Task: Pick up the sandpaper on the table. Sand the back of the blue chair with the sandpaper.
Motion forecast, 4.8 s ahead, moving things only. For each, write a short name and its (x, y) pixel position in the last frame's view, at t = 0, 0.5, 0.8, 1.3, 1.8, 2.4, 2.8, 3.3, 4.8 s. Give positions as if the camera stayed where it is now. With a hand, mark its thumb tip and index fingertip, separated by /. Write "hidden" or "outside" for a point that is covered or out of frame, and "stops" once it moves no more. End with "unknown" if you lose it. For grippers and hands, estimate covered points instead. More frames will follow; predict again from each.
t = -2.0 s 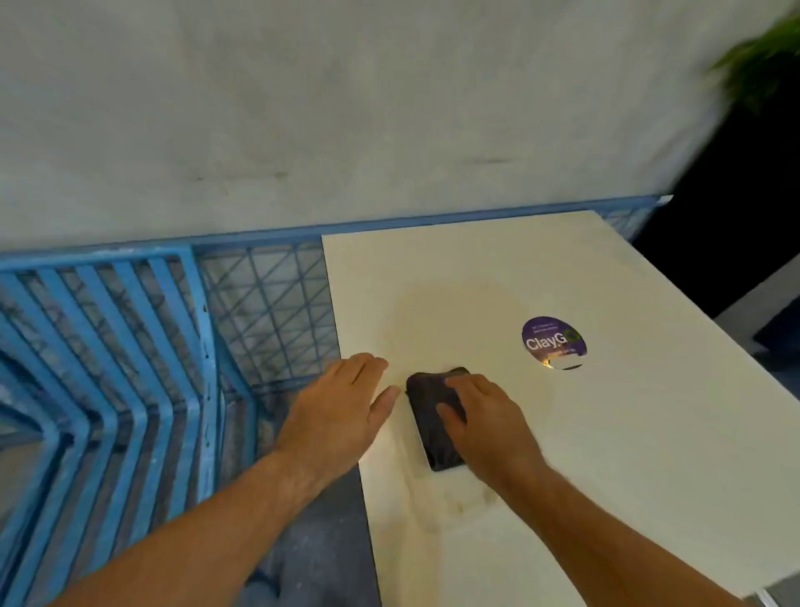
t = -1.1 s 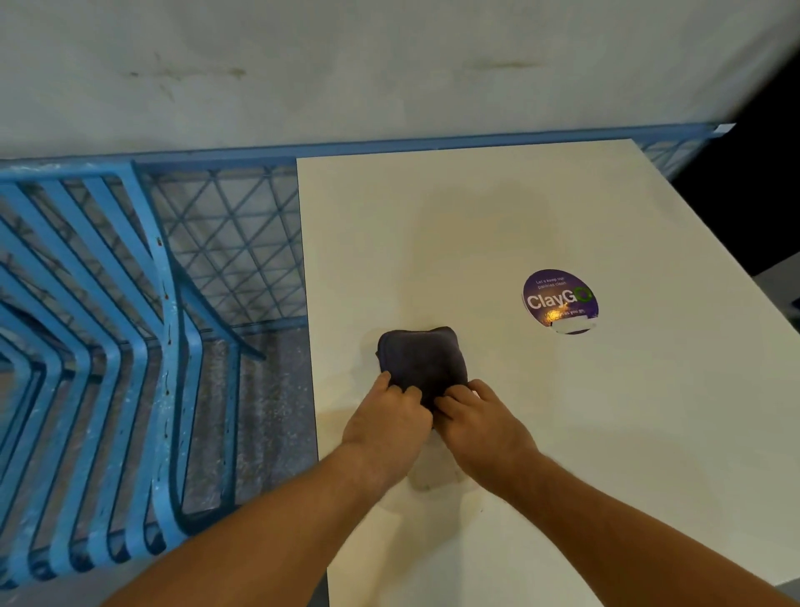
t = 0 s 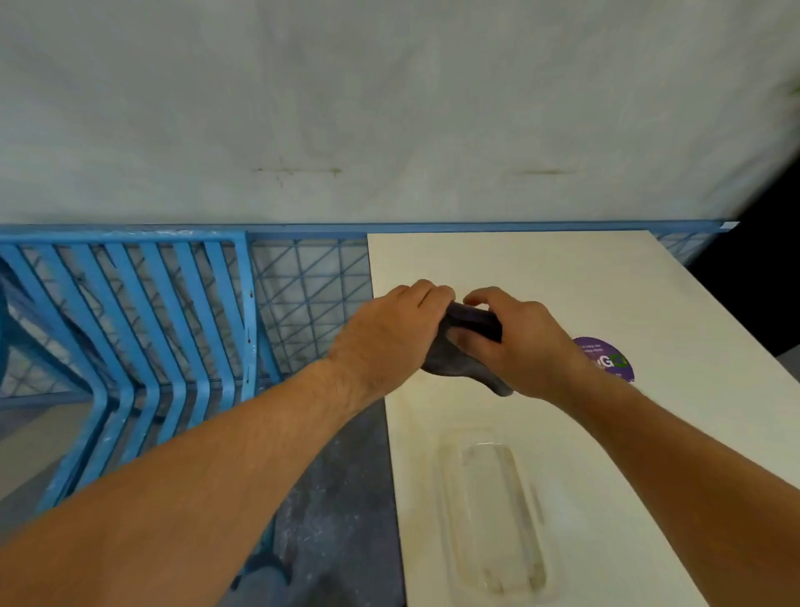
dark gray cloth-like sandpaper: (462, 347) (239, 479) (240, 515) (255, 541) (201, 517) (226, 508) (223, 510) (227, 508) (232, 449)
left hand: (442, 315)/(445, 308) (238, 399)/(260, 391) (205, 435)/(228, 418) (167, 486)/(163, 504) (199, 456)/(195, 477) (214, 431)/(220, 450) (219, 421)/(223, 444) (231, 417)/(234, 416) (231, 386)/(248, 399)
right hand: (454, 326)/(461, 299) (235, 447)/(249, 462) (233, 493)/(237, 525) (266, 503)/(270, 532) (173, 532)/(227, 498) (213, 496)/(246, 484) (217, 489)/(243, 491) (217, 496)/(249, 478) (227, 429)/(245, 444)

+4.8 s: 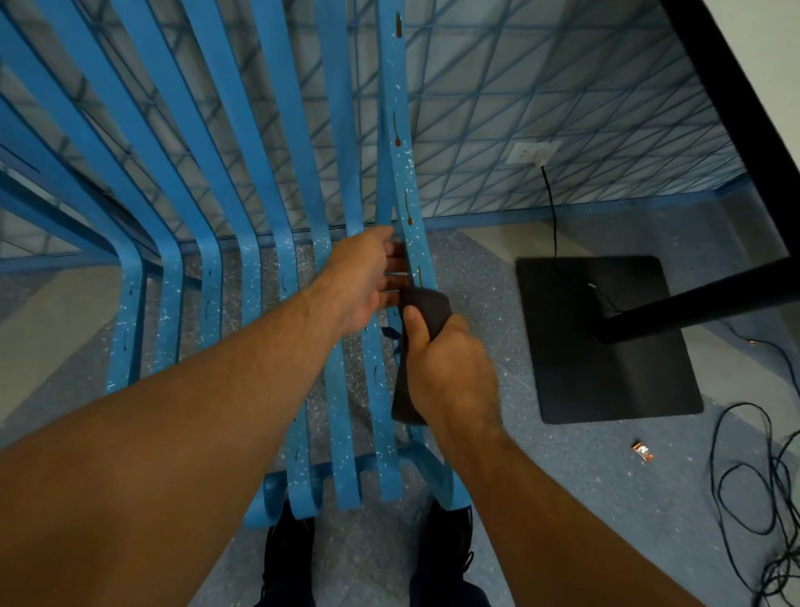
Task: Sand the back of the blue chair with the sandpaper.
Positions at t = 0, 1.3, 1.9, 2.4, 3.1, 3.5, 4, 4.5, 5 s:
dark gray cloth-like sandpaper: (419, 338) (421, 336) (413, 302) (409, 276) (416, 308) (399, 240) (395, 231) (394, 224) (399, 242)
left hand: (391, 227)/(419, 251) (381, 197)/(407, 221) (379, 175)/(407, 209) (368, 167)/(397, 204) (360, 133)/(385, 178) (362, 119)/(399, 169) (338, 103)/(376, 152) (355, 76)/(394, 119) (370, 77)/(398, 114)
right hand: (410, 306)/(430, 328) (409, 326)/(438, 312) (401, 300)/(437, 272) (400, 253)/(425, 254) (399, 299)/(423, 285) (395, 203)/(404, 233) (393, 181)/(401, 223) (385, 188)/(401, 204) (387, 210)/(406, 218)

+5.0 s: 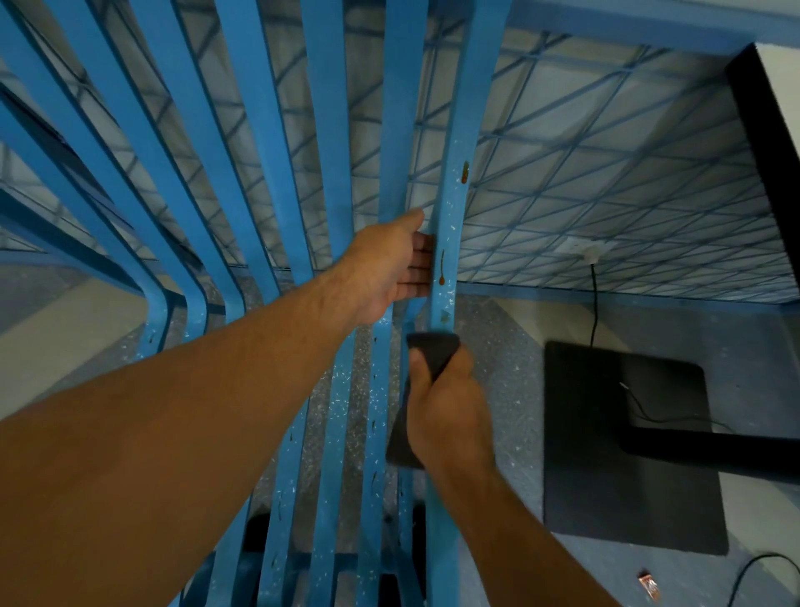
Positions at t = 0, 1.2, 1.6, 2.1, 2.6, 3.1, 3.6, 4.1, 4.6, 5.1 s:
dark gray cloth-like sandpaper: (422, 382) (425, 329) (434, 255) (441, 191) (435, 275) (440, 164) (449, 205) (477, 68) (480, 20) (463, 118)
left hand: (424, 213)/(447, 250) (422, 96)/(419, 109) (418, 126)/(410, 145) (416, 125)/(410, 132) (419, 127)/(411, 147) (417, 128)/(416, 127) (420, 125)/(412, 139) (418, 130)/(411, 140) (420, 129)/(407, 146) (420, 124)/(413, 140)
right hand: (417, 350)/(435, 351) (415, 293)/(432, 298) (417, 229)/(447, 234) (433, 158)/(450, 185) (415, 257)/(438, 272) (442, 129)/(458, 140) (443, 178)/(446, 171) (452, 53)/(498, 18) (424, 18)/outside (444, 96)/(454, 103)

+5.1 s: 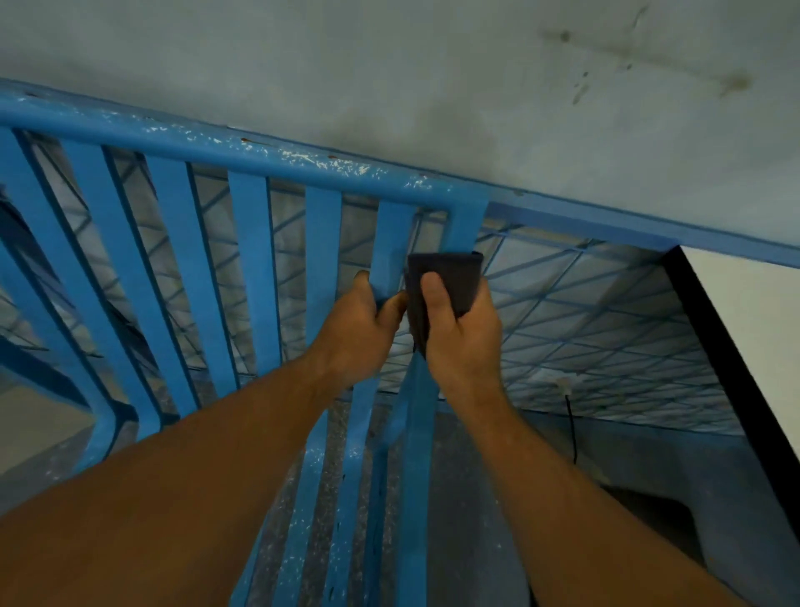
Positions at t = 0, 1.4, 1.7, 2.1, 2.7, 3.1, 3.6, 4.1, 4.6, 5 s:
dark gray cloth-like sandpaper: (442, 290) (399, 605) outside (408, 600) (399, 273) (371, 362) (374, 335) (340, 414) (455, 412) (557, 446)
left hand: (403, 287)/(397, 296) (381, 402)/(368, 406) (398, 511)/(406, 509) (368, 471)/(377, 476) (299, 263)/(300, 242) (321, 233)/(320, 270) (323, 231)/(320, 271) (322, 234)/(315, 273) (410, 373)/(400, 399) (570, 406)/(589, 388)
right hand: (425, 274)/(435, 274) (390, 570)/(392, 580) outside (393, 593)/(410, 558) (384, 264)/(427, 247) (366, 351)/(394, 334) (374, 325)/(395, 299) (352, 379)/(340, 392) (518, 383)/(444, 362) (584, 411)/(497, 399)

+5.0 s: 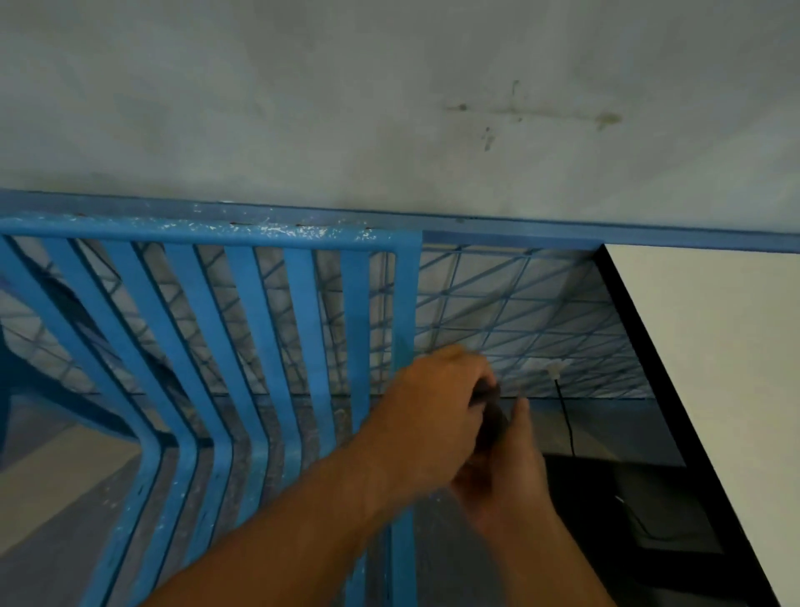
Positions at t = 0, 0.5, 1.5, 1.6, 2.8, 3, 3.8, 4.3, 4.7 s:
dark gray cloth-like sandpaper: (490, 423) (547, 389) (369, 251) (370, 254) (357, 261) (356, 264) (349, 263) (327, 258) (300, 252)
left hand: (486, 392)/(499, 378) (536, 377)/(553, 345) (328, 272)/(325, 292) (311, 273)/(303, 290) (312, 271)/(303, 291) (312, 269)/(304, 287) (244, 266)/(228, 287) (204, 259)/(162, 255) (200, 257)/(187, 276)
right hand: (517, 394)/(453, 393) (545, 389)/(521, 403) (357, 210)/(379, 238) (353, 210)/(374, 237) (328, 206)/(373, 246) (324, 222)/(345, 192) (316, 258)/(323, 213) (290, 256)/(307, 218) (266, 254)/(315, 237)

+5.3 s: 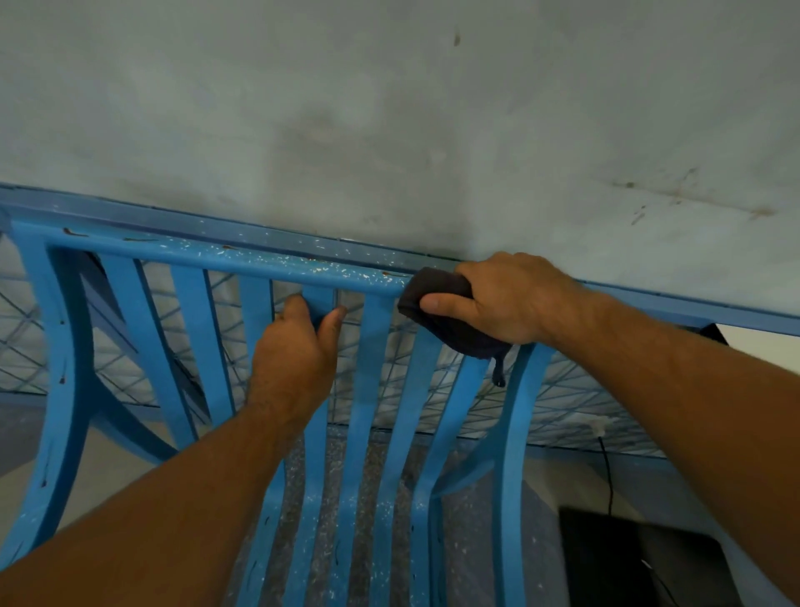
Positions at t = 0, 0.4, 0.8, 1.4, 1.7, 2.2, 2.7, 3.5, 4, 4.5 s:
dark gray cloth-like sandpaper: (448, 312) (448, 311) (447, 307) (403, 307) (383, 300) (343, 297) (308, 287) (319, 291) (372, 299) (412, 310)
left hand: (336, 304)/(316, 321) (338, 305)/(318, 323) (338, 304)/(318, 322) (278, 290)/(239, 305) (278, 294)/(251, 312) (278, 295)/(253, 307) (276, 295)/(256, 302) (279, 296)/(256, 305) (279, 294)/(256, 306) (279, 294)/(250, 311)
right hand: (425, 303)/(460, 297) (424, 311)/(444, 291) (439, 317)/(430, 273) (374, 309)/(401, 283) (355, 297)/(388, 282) (300, 290)/(368, 295) (259, 273)/(329, 287) (284, 287)/(322, 271) (335, 282)/(400, 295) (391, 302)/(405, 268)

